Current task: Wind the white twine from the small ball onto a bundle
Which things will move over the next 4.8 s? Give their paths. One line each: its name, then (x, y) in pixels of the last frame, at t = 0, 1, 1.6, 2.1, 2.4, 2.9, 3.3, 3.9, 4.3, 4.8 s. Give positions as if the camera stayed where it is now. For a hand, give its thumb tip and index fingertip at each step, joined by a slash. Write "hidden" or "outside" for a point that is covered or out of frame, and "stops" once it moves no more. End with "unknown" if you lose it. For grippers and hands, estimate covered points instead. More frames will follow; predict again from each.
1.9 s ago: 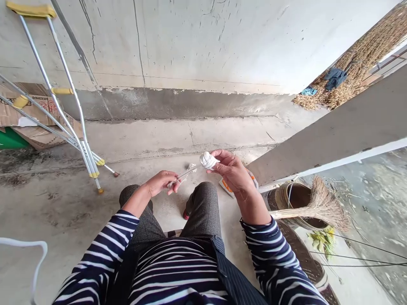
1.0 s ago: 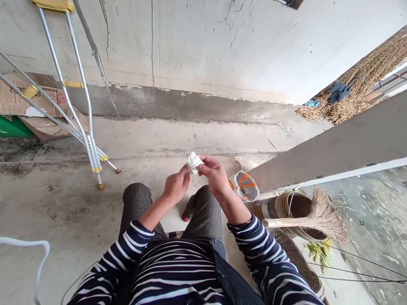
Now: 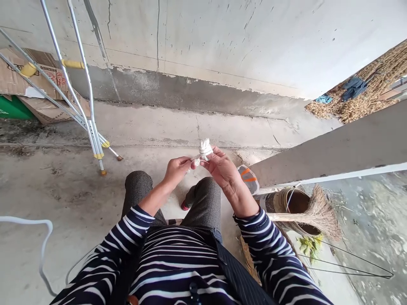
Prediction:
white twine bundle: (205, 149) (188, 154) (185, 168) (189, 187) (196, 186) (192, 183) (191, 185) (198, 182) (199, 180) (219, 189)
left hand: (192, 161)/(194, 168) (185, 180)/(188, 177) (181, 171)/(180, 184) (190, 171)/(182, 177) (195, 173)/(196, 174) (191, 183)/(196, 180) (189, 179)/(193, 181) (190, 187)/(187, 192) (195, 197)/(191, 204) (195, 177)/(195, 181)
right hand: (205, 152)/(205, 150) (188, 156)/(190, 154) (189, 167)/(185, 168) (196, 189)/(189, 179) (199, 187)/(197, 183) (196, 186)/(197, 175) (197, 191)/(193, 175) (201, 186)/(198, 180) (204, 184)/(201, 179) (224, 189)/(223, 188)

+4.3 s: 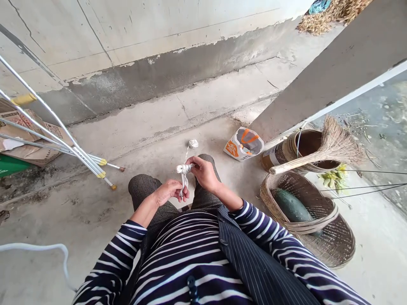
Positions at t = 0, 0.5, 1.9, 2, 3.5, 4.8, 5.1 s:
white twine bundle: (184, 169) (197, 174) (161, 154) (163, 152) (175, 169) (178, 149) (174, 146)
left hand: (186, 187)/(185, 194) (183, 166)/(186, 170) (165, 169)/(168, 172) (163, 171)/(166, 175) (175, 173)/(176, 160) (172, 155)/(170, 148) (179, 155)/(179, 152)
right hand: (192, 170)/(186, 168) (201, 173)/(202, 171) (163, 155)/(164, 151) (166, 154)/(166, 150) (175, 173)/(170, 161) (177, 151)/(176, 146) (174, 149)/(173, 142)

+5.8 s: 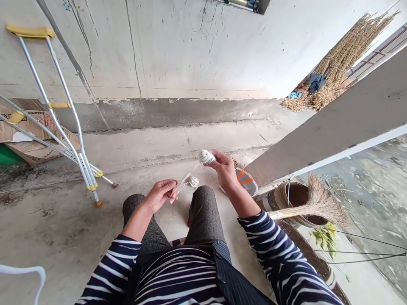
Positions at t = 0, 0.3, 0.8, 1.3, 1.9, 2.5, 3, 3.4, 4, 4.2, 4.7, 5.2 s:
white twine bundle: (207, 157) (205, 156) (180, 158) (195, 164) (202, 160) (201, 159) (190, 174) (189, 197) (183, 193) (183, 190) (186, 183) (181, 204)
small white twine ball: (194, 181) (194, 181) (195, 192) hidden hidden hidden hidden hidden hidden hidden hidden hidden
left hand: (178, 182)/(179, 188) (177, 183)/(176, 187) (138, 173)/(138, 178) (182, 188)/(182, 189) (178, 182)/(180, 179) (185, 188)/(186, 184) (181, 186)/(182, 198) (171, 163)/(172, 167) (182, 196)/(186, 190) (180, 194)/(184, 199) (182, 209)/(186, 215) (182, 188)/(180, 196)
right hand: (206, 159)/(206, 154) (203, 159)/(203, 154) (177, 161)/(176, 154) (194, 167)/(193, 161) (201, 163)/(200, 158) (201, 161)/(200, 158) (195, 174)/(190, 175) (196, 194)/(184, 189) (185, 194)/(184, 188) (185, 193)/(184, 184) (193, 183)/(188, 180) (191, 204)/(183, 200)

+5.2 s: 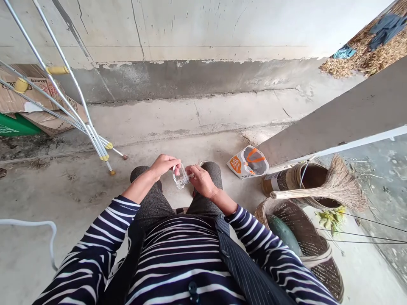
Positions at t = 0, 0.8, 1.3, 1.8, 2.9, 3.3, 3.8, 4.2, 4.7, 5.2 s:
white twine bundle: (182, 179) (187, 165) (240, 121) (222, 131) (204, 127) (207, 133) (200, 135) (198, 138) (193, 139) (192, 137)
left hand: (183, 162)/(180, 171) (190, 172)/(191, 171) (154, 157)/(153, 162) (116, 120)/(123, 117) (188, 157)/(189, 161) (176, 157)/(176, 159) (191, 152)/(191, 157) (174, 155)/(174, 164) (182, 156)/(182, 163) (181, 149)/(182, 142)
right hand: (193, 179)/(184, 174) (188, 166)/(189, 163) (234, 129)/(239, 122) (219, 137)/(222, 131) (203, 134)/(207, 127) (203, 139)/(207, 134) (198, 141)/(202, 136) (195, 142)/(200, 137) (191, 143)/(194, 140) (192, 139)/(196, 137)

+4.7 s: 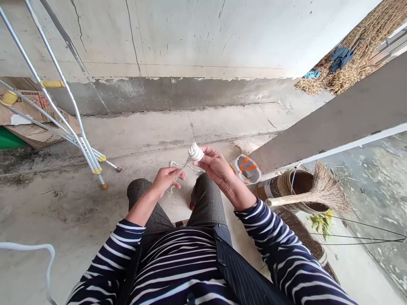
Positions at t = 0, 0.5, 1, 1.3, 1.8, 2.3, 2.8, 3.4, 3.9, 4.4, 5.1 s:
white twine bundle: (196, 152) (194, 150) (188, 157) (190, 156) (195, 156) (201, 151) (187, 165) (179, 184) (185, 172) (193, 166) (201, 166)
left hand: (185, 168)/(184, 174) (184, 161)/(183, 154) (187, 166)/(188, 169) (183, 168)/(185, 170) (176, 165)/(180, 165) (172, 168)/(176, 169) (179, 162)/(181, 169) (169, 172)/(171, 174) (186, 177)/(187, 175) (181, 175)/(183, 178) (195, 172)/(196, 164)
right hand: (194, 156)/(197, 153) (195, 152)/(198, 150) (189, 157)/(191, 156) (189, 157)/(192, 154) (195, 156)/(197, 154) (201, 151)/(203, 149) (193, 164)/(185, 166) (183, 184)/(176, 182) (185, 174)/(184, 171) (193, 169)/(191, 164) (200, 168)/(199, 162)

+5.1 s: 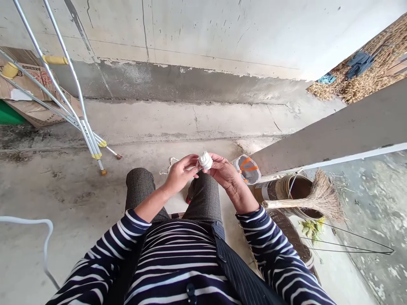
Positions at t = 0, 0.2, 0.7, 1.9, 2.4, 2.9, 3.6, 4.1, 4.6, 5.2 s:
white twine bundle: (205, 161) (206, 159) (202, 166) (199, 158) (194, 160) (194, 159) (195, 162) (194, 164) (190, 170) (202, 164)
left hand: (198, 166)/(200, 158) (202, 169)/(201, 172) (191, 172)/(190, 177) (181, 169)/(181, 179) (183, 173)/(179, 186) (181, 172)/(177, 185) (185, 173)/(184, 176) (186, 172)/(187, 175) (181, 171)/(184, 175) (181, 166)/(187, 168)
right hand: (205, 163)/(203, 157) (206, 161)/(205, 154) (202, 168)/(199, 161) (197, 163)/(195, 155) (194, 166)/(192, 158) (193, 164)/(192, 157) (194, 166)/(194, 160) (193, 168)/(192, 163) (191, 173)/(190, 166) (201, 167)/(200, 158)

